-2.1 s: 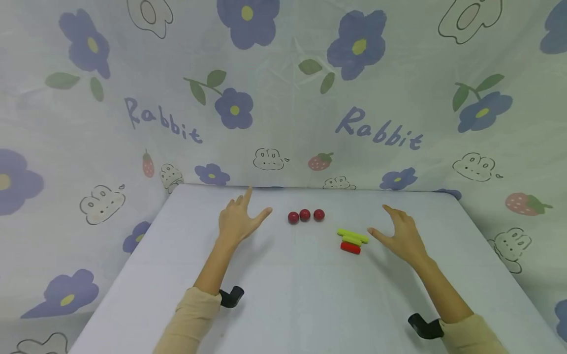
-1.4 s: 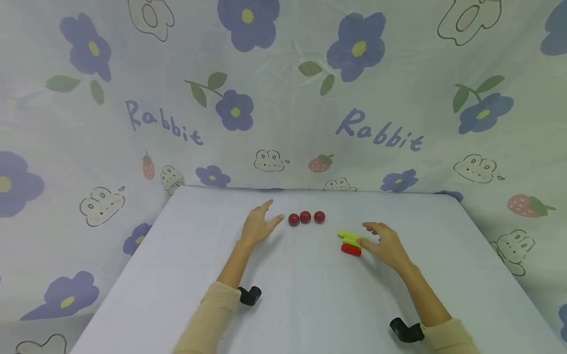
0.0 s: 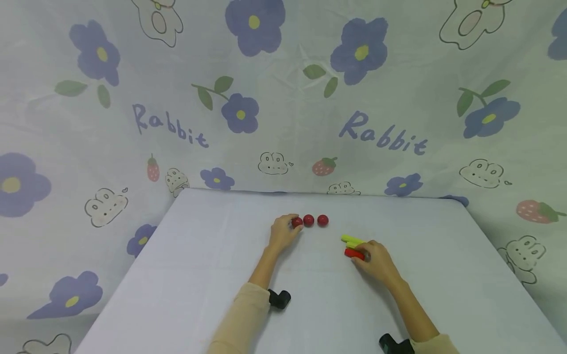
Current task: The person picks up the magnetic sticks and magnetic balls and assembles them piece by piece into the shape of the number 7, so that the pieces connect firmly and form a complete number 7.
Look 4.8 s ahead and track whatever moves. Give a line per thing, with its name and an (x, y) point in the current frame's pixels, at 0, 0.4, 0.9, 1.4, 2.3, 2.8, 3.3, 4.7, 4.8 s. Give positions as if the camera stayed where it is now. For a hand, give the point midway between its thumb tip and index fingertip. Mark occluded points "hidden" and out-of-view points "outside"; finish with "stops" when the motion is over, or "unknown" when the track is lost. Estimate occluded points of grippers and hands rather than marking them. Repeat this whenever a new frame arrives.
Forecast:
red magnetic ball: (297, 223) (297, 224) (296, 231) (298, 236) stops
short red magnetic stick: (354, 254) (354, 254) (355, 254) (352, 248) (329, 241) (322, 241) (320, 240) stops
left hand: (296, 222) (295, 225) (293, 232) (294, 238) (297, 241) stops
right hand: (351, 258) (352, 260) (352, 260) (350, 254) (325, 246) (317, 246) stops

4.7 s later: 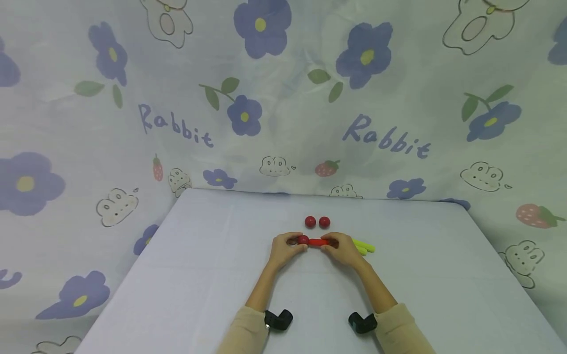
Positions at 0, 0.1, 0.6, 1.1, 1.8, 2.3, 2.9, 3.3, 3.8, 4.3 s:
red magnetic ball: (324, 222) (324, 222) (324, 222) (324, 222) (324, 222) (321, 223) (321, 223) (325, 224) (330, 227) (334, 234)
right hand: (317, 246) (317, 246) (317, 245) (316, 248) (326, 218) (318, 220) (312, 224) (317, 223) (323, 226) (328, 234)

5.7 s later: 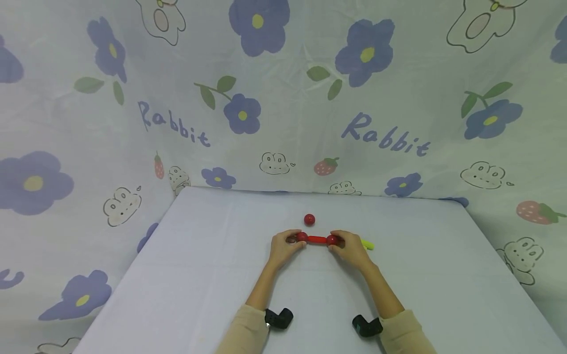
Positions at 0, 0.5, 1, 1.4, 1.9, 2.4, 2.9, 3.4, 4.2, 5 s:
long yellow magnetic stick: (367, 244) (367, 244) (367, 244) (367, 244) (358, 236) (358, 234) (362, 229) (361, 231) (352, 233) (338, 251)
right hand: (326, 243) (332, 242) (352, 245) (364, 240) (359, 242) (354, 241) (359, 237) (359, 237) (353, 239) (337, 254)

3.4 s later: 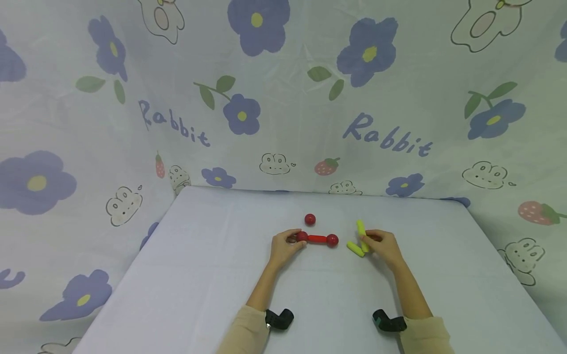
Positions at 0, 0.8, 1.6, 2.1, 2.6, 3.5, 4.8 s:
long yellow magnetic stick: (362, 236) (354, 238) (340, 256) (333, 261) (330, 266) (330, 267) (334, 272)
right hand: (360, 237) (354, 239) (338, 254) (331, 258) stops

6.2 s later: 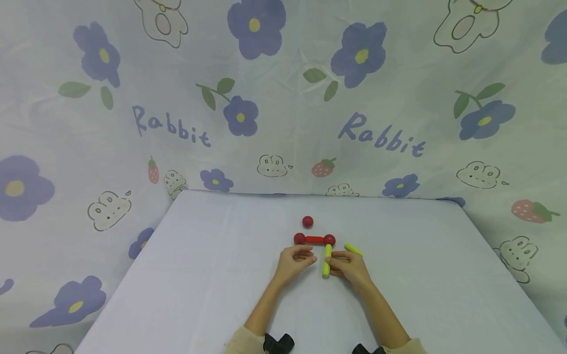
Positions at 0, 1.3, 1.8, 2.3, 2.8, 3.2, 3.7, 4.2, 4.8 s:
left hand: (309, 257) (317, 256) stops
right hand: (324, 259) (321, 258) (322, 259) (322, 258) (322, 258) (323, 259) (348, 245) (348, 245) (352, 252)

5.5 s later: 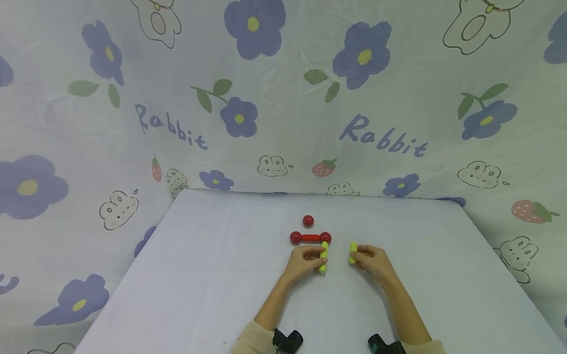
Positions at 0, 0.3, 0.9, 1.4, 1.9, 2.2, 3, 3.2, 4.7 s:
short yellow magnetic stick: (353, 253) (350, 258) (341, 269) (333, 277) (329, 280) (327, 280) (321, 284) stops
right hand: (350, 253) (348, 257) (339, 268) (329, 277) (324, 279) (321, 279) (316, 283) stops

